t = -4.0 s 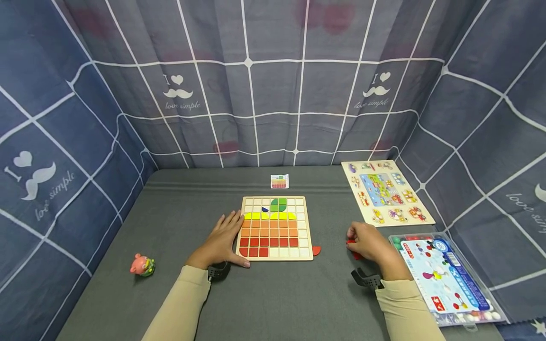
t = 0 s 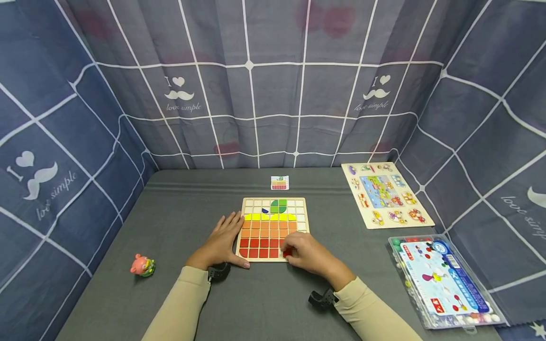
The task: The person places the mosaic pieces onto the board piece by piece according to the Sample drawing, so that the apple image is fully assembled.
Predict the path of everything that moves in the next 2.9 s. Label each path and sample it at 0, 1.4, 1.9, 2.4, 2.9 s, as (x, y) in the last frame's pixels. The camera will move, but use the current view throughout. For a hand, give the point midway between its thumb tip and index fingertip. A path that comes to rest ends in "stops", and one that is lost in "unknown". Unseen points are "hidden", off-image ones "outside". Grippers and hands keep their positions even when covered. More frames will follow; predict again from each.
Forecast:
red quarter-circle mosaic tile: hidden (316, 252) (310, 250) (294, 252) (293, 252)
right hand: (283, 256) (312, 255) (306, 254) (289, 257) (290, 256)

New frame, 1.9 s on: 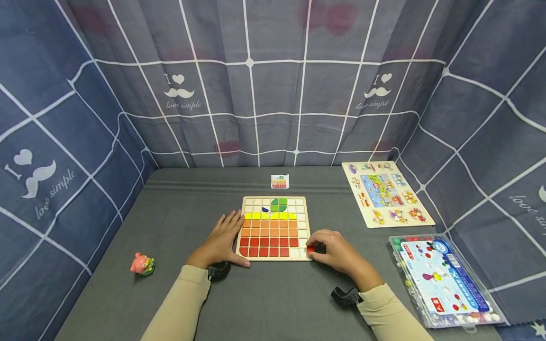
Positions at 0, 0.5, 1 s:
red quarter-circle mosaic tile: (311, 249) (295, 251) (293, 251)
right hand: (306, 253) (289, 256) (290, 255)

